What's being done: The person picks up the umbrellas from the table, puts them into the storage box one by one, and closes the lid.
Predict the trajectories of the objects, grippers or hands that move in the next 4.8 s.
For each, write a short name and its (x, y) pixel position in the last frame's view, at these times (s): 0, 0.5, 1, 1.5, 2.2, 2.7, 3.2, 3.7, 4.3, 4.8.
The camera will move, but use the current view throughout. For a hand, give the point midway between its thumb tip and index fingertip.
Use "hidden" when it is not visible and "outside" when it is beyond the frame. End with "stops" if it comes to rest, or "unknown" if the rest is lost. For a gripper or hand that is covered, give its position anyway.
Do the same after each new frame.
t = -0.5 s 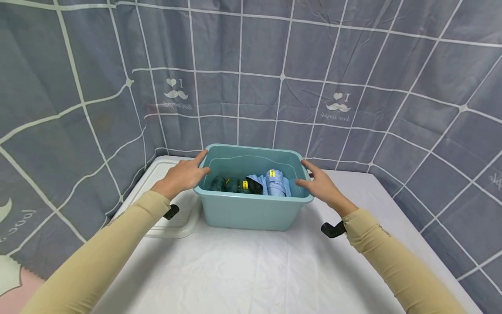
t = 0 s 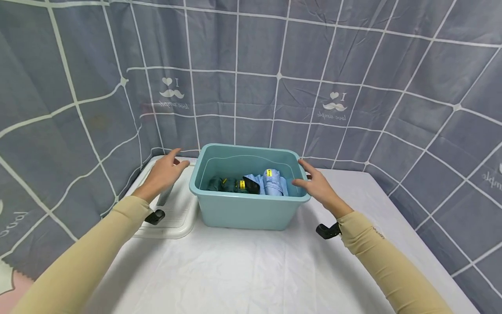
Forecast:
white storage box lid with gray handle: (164, 195) (164, 195) (164, 195) (166, 194) (163, 185) (161, 168) (165, 150) (176, 145) (203, 152) (219, 159)
left hand: (181, 153) (165, 174) (165, 183) (163, 191) (159, 180) (157, 163) (158, 143) (171, 136) (199, 143) (214, 150)

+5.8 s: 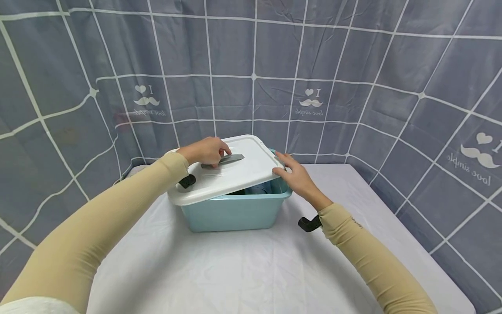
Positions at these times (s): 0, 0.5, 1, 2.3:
left hand: (220, 158) (218, 159) (186, 162) (185, 160)
right hand: (272, 160) (272, 165) (274, 170) (275, 183)

